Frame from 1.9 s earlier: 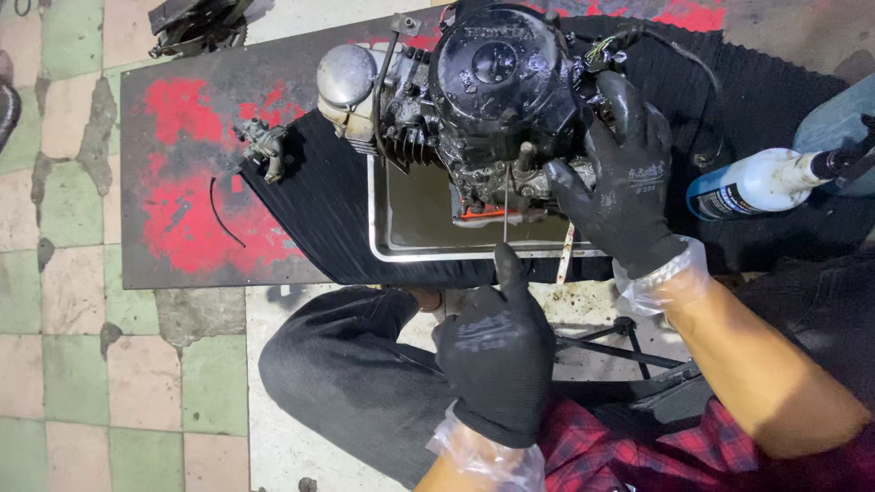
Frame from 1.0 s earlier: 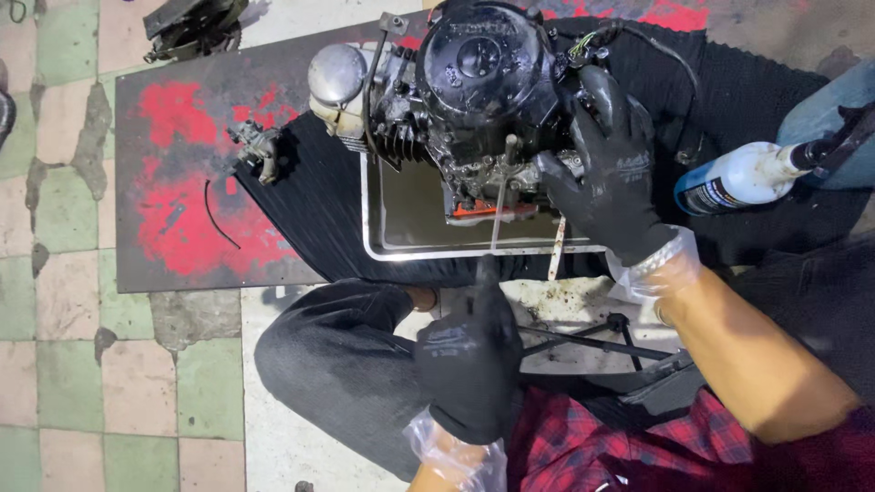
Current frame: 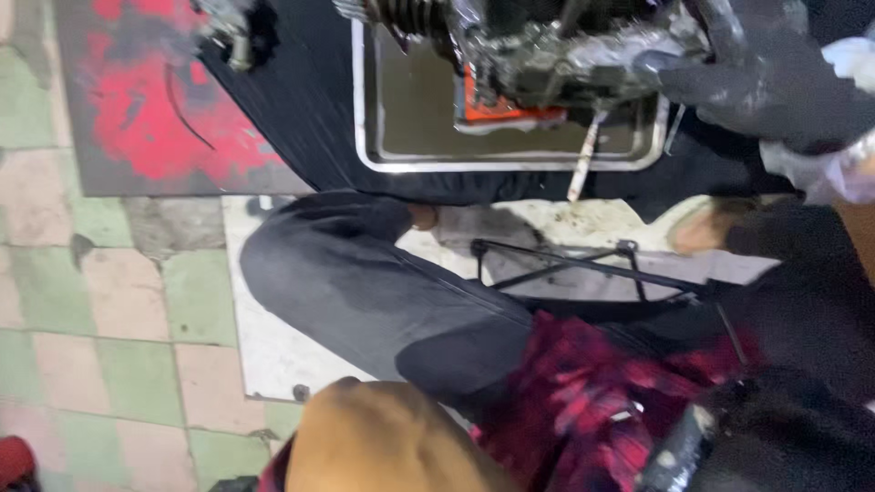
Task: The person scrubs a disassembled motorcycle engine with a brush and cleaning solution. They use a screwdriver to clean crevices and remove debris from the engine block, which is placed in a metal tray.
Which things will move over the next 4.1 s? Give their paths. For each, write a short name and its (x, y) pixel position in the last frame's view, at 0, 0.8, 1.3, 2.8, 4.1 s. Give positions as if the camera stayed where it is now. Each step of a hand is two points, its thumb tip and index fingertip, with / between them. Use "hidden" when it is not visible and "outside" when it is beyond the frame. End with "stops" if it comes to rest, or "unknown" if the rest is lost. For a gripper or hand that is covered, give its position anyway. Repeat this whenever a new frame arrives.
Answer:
yellow and blue handled screwdriver: (736, 344) (627, 146) (587, 181) (598, 176) (538, 172)
black and silver motorcycle engine: (526, 21) outside stops
left hand: (604, 383)/(619, 329) (598, 201)/(602, 145) (550, 245)/(574, 178) (548, 234)/(596, 173) (460, 207)/(461, 157)
right hand: (668, 82)/outside (705, 115)/outside (691, 113)/outside (670, 115)/outside (674, 116)/outside

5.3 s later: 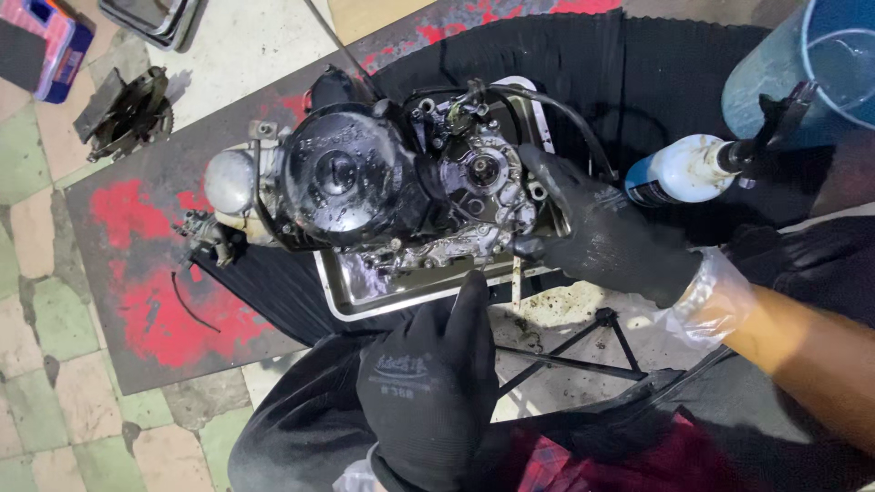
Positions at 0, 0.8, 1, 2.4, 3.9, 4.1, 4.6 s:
yellow and blue handled screwdriver: (476, 268) (547, 247) (584, 242) (654, 184) (694, 178) (703, 182) (699, 187)
left hand: (481, 316)/(474, 272) (571, 306)/(538, 260) (652, 318)/(591, 252) (542, 226)/(499, 199) stops
right hand: (520, 249)/(523, 146) (568, 212)/(542, 213) (565, 201)/(549, 206) (544, 204)/(551, 212) (533, 187)/(569, 193) (541, 183)/(574, 191) (543, 207)/(571, 204)

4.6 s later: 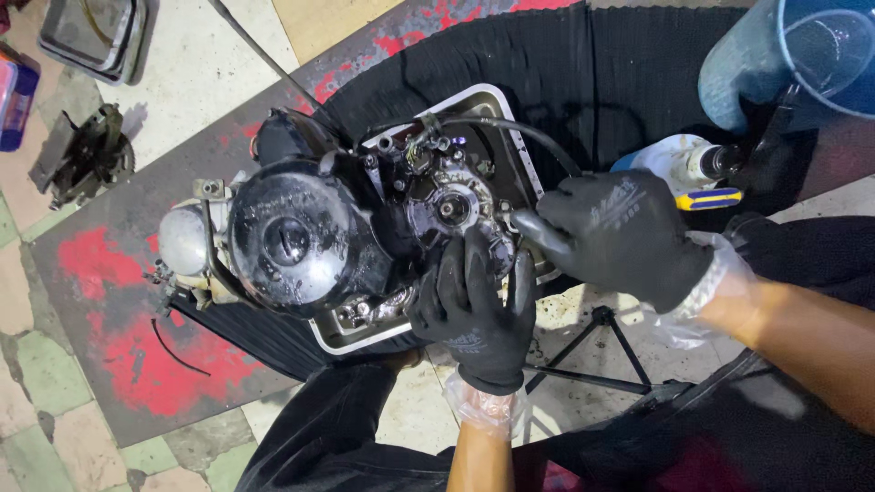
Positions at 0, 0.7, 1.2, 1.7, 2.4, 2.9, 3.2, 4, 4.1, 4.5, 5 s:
yellow and blue handled screwdriver: (694, 200) (700, 197) (686, 168) (671, 160) (680, 202) (659, 228) (670, 220) (653, 228) (651, 226) (664, 217) (644, 228)
right hand: (526, 232)/(557, 225) (524, 220)/(551, 222) (521, 220)/(555, 218) (510, 215)/(546, 211) (513, 216)/(545, 220) (506, 216)/(526, 227) (504, 214)/(534, 225) (503, 212)/(519, 219) (502, 212)/(516, 219) (507, 212)/(529, 214) (501, 208)/(517, 215)

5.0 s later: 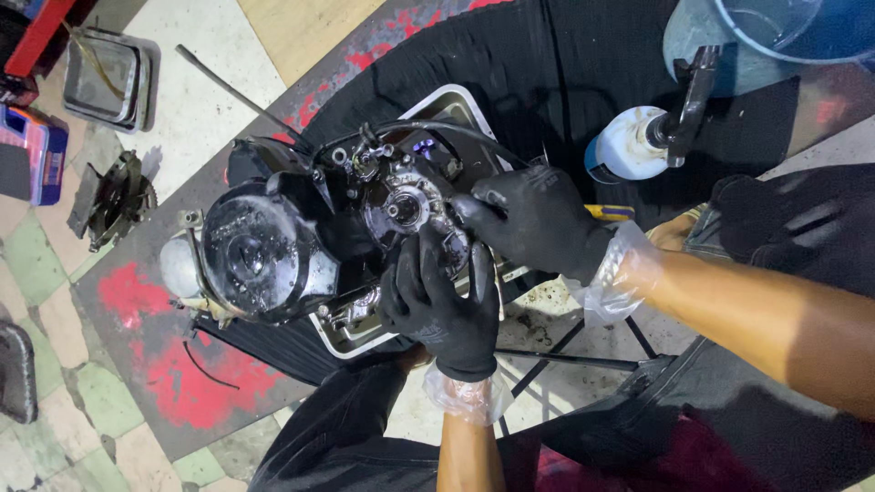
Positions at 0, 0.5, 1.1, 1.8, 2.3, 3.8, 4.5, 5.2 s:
yellow and blue handled screwdriver: (600, 212) (626, 150) (620, 138) (624, 152) (613, 170) (626, 130) (633, 144) (633, 142)
right hand: (457, 208)/(478, 212) (469, 215)/(499, 210) (469, 214)/(507, 204) (469, 216)/(501, 207) (464, 221)/(477, 211) (467, 209)/(491, 195) (497, 226)/(509, 216) (474, 210)/(503, 205)

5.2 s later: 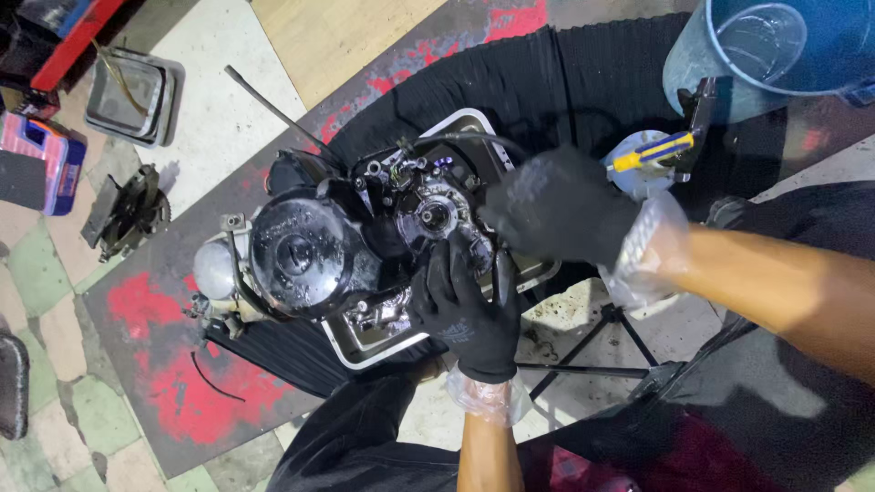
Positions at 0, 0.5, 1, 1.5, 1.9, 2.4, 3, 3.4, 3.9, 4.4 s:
yellow and blue handled screwdriver: (637, 157) (622, 139) (649, 171) (567, 89) (565, 70) (559, 83) (581, 83) (589, 87) (581, 119) (591, 133)
right hand: (493, 216)/(519, 213) (502, 223)/(505, 215) (492, 195)/(503, 192) (473, 203)/(442, 182) (502, 193)/(444, 179) (484, 203)/(430, 199) (500, 204)/(441, 191) (508, 187)/(443, 175) (476, 199)/(430, 167) (478, 189)/(442, 160)

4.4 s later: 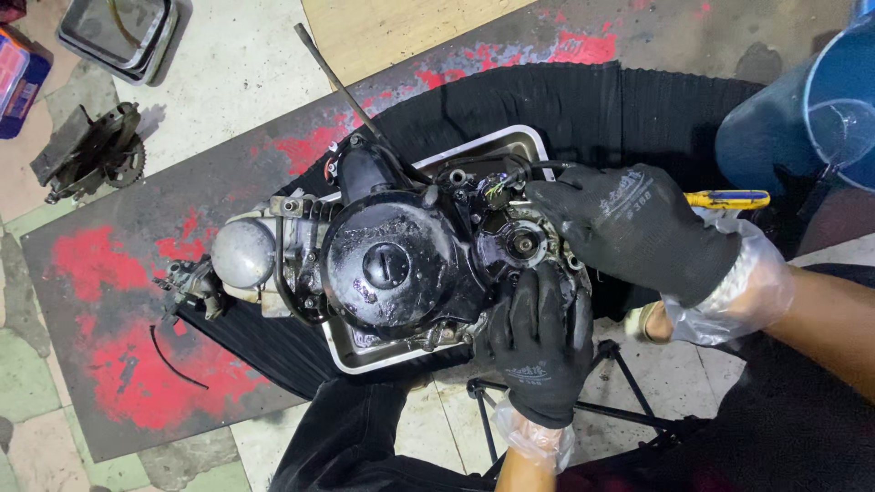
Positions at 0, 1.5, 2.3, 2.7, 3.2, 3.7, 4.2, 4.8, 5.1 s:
yellow and blue handled screwdriver: (710, 200) (691, 254) (695, 256) (690, 255) (672, 279) (698, 269) (689, 304) (701, 288) (706, 281)
right hand: (563, 224)/(532, 186) (541, 215)/(545, 211) (544, 211)/(549, 209) (538, 213)/(541, 205) (528, 203)/(537, 199) (529, 195)/(539, 192) (532, 199)/(548, 200) stops

